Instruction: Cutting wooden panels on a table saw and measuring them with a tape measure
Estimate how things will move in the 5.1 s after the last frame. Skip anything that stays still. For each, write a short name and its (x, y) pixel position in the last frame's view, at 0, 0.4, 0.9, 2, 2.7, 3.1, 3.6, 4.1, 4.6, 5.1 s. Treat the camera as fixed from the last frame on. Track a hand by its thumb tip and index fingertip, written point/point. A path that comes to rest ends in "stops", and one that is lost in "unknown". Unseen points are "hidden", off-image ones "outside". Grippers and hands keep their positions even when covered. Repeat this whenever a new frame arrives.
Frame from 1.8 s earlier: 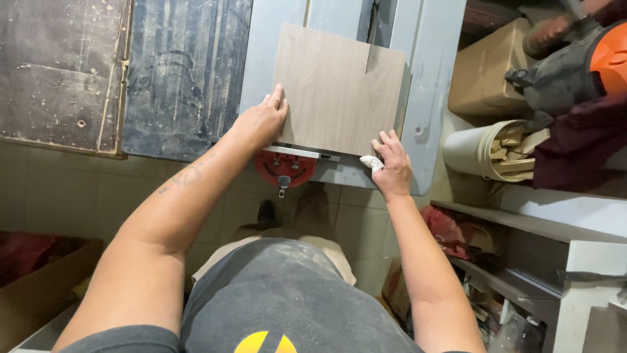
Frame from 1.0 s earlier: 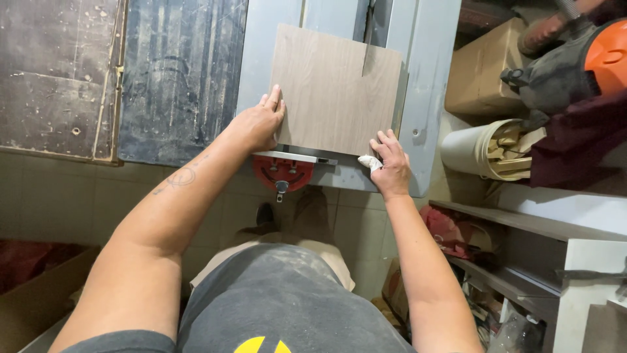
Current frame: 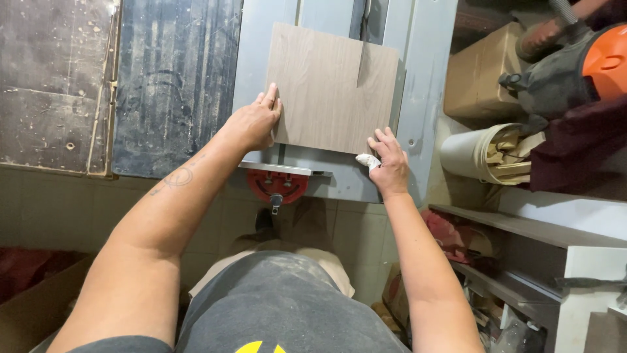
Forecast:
large wood-grain panel: (325, 88) (325, 85) (325, 82) (325, 66) (325, 56) (325, 50) (324, 45) (323, 42) (322, 38) (313, 16)
small white rag: (367, 161) (375, 157) (377, 155) (380, 141) (382, 130) (383, 123) (385, 114) (384, 109) (385, 103) (402, 87)
left hand: (265, 139)/(277, 102) (276, 132)/(293, 112) (282, 139)/(292, 109) (285, 125)/(296, 94) (285, 115)/(296, 83) (286, 105)/(297, 75) (287, 95)/(299, 66) (287, 89)/(298, 60) (287, 83)/(299, 54) (271, 44)/(291, 19)
right hand: (361, 154)/(367, 142) (365, 154)/(371, 138) (370, 150)/(374, 134) (374, 134)/(377, 119) (375, 123)/(379, 109) (375, 119)/(381, 100) (374, 111)/(382, 92) (377, 105)/(382, 88) (392, 97)/(383, 80) (399, 83)/(400, 65)

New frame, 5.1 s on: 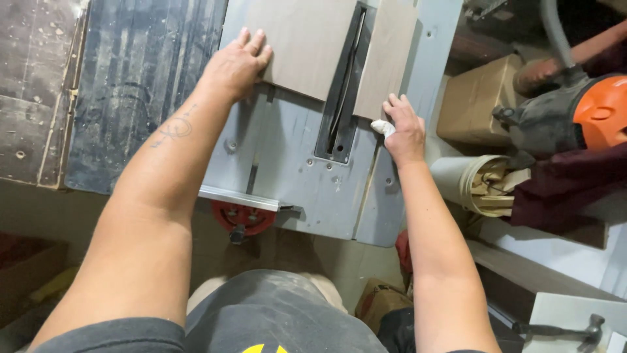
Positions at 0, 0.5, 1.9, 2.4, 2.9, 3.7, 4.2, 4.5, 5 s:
large wood-grain panel: (299, 41) (285, 23) (280, 21) stops
narrow wooden strip: (386, 59) (397, 49) stops
small white rag: (383, 127) (442, 75) outside hidden hidden hidden hidden hidden hidden
left hand: (248, 70)/(273, 45) (236, 68)/(240, 37) (219, 85)/(189, 63) (229, 66)/(207, 47) (228, 88)/(204, 63) (77, 116)/(72, 100) (17, 169)/(24, 158) (3, 163)/(12, 154) (110, 66)/(113, 58)
right hand: (381, 122)/(383, 105) (439, 70)/(451, 61) outside outside (474, 272)/(434, 260) (267, 260)/(264, 262) (179, 244)/(179, 247) (163, 239)/(166, 246) (118, 237)/(111, 233)

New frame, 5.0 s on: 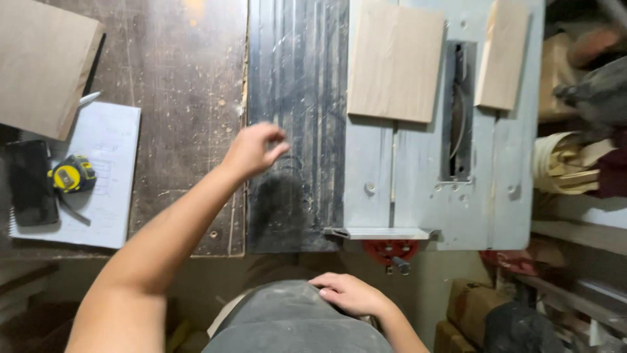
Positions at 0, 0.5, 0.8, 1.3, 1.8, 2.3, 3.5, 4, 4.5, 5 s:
large wood-grain panel: (395, 62) (395, 62) (381, 71) (240, 122) outside outside (186, 151) (201, 143) (195, 162) (208, 156)
wood-grain panel: (41, 67) (41, 67) (41, 67) (41, 67) (41, 67) (41, 69) (176, 116) (183, 117) (178, 142) (195, 136)
left hand: (288, 147)/(286, 141) (375, 43)/outside (357, 36)/(339, 18) (146, 104)/(138, 105) outside outside (129, 166)/(104, 150) (147, 155)/(114, 125) (158, 170)/(115, 127) (163, 171)/(131, 139)
right hand: (319, 287)/(306, 284) (358, 137)/(368, 133) (376, 137)/(378, 132) (290, 175)/(283, 172) (75, 125)/(101, 116) (74, 38)/(94, 48) (245, 147)/(255, 132) (260, 148)/(248, 127) (240, 174)/(228, 136) (237, 183)/(244, 159)

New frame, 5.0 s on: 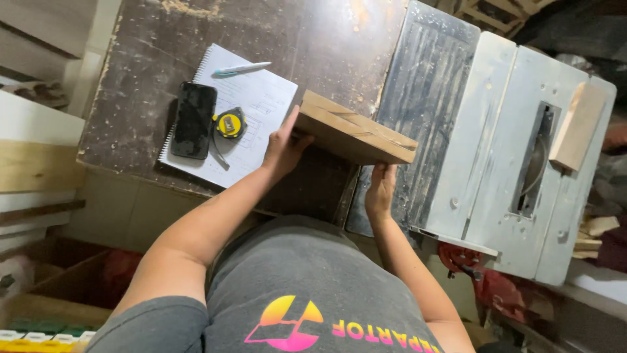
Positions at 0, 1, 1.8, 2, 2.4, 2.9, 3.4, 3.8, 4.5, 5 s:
large wood-grain panel: (353, 137) (349, 140) (355, 136) (349, 137) (338, 163) stops
white and teal pen: (241, 70) (241, 70) (241, 70) (241, 70) (241, 70) (241, 70) (241, 70) (241, 70) (241, 70) (254, 70)
left hand: (311, 139)/(296, 107) (305, 136)/(300, 112) (319, 132)/(316, 106) (336, 116)/(340, 99) (344, 133)/(344, 123) (286, 159)/(275, 142) (286, 189)/(278, 170) (287, 188)/(279, 168) (242, 118)/(236, 111) (244, 75)/(245, 72)
right hand: (386, 164)/(387, 147) (359, 166)/(388, 146) (380, 156)/(401, 142) (375, 168)/(380, 166) (354, 192)/(344, 198) (377, 199)/(384, 194) (358, 208)/(369, 197) (363, 207)/(375, 195) (383, 160)/(404, 149) (367, 214)/(364, 212)

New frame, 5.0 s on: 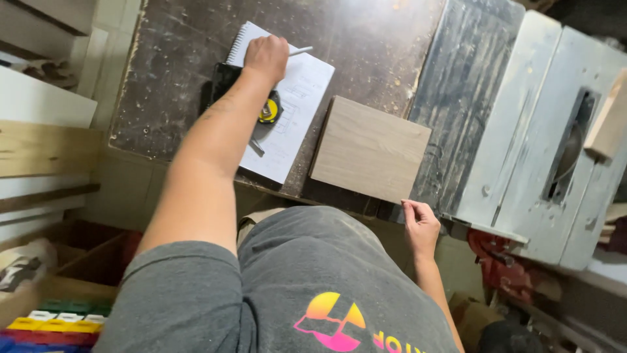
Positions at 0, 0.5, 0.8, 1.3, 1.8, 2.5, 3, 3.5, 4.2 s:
yellow and black tape measure: (269, 110) (320, 155) (355, 187) (366, 223) (431, 219) (436, 212) (445, 200) (447, 145) (458, 137)
white and teal pen: (292, 53) (279, 80) (337, 162) (338, 198) (287, 168) (297, 168) (291, 162) (333, 169) (331, 166)
left hand: (280, 58)/(281, 55) (286, 128)/(286, 100) (364, 197)/(348, 165) (353, 223)/(343, 207) (310, 184)/(297, 172) (315, 182)/(309, 176) (316, 173)/(307, 170) (348, 187)/(344, 175) (350, 185)/(343, 173)
right hand: (407, 205)/(403, 204) (395, 201)/(390, 200) (348, 215)/(361, 170) (347, 236)/(350, 207) (420, 217)/(415, 214) (421, 209)/(416, 214) (428, 197)/(423, 201) (433, 145)/(424, 148) (440, 142)/(436, 146)

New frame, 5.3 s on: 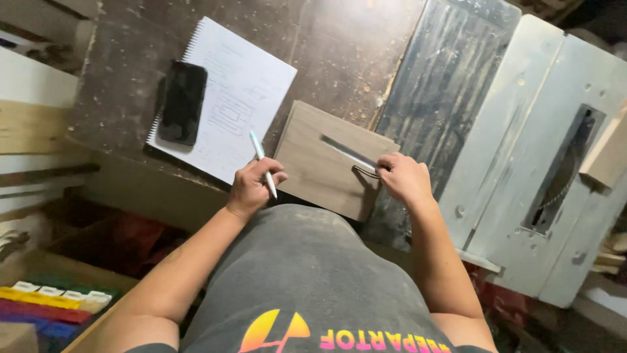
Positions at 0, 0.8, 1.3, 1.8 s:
yellow and black tape measure: (384, 169) (176, 145) (186, 135) (227, 138)
white and teal pen: (264, 164) hidden hidden (226, 212)
left hand: (287, 177)/(283, 167) outside outside (235, 218)/(256, 227)
right hand: (381, 171)/(377, 171) (231, 136)/(235, 135) (242, 146)/(247, 119) (447, 269)/(468, 268)

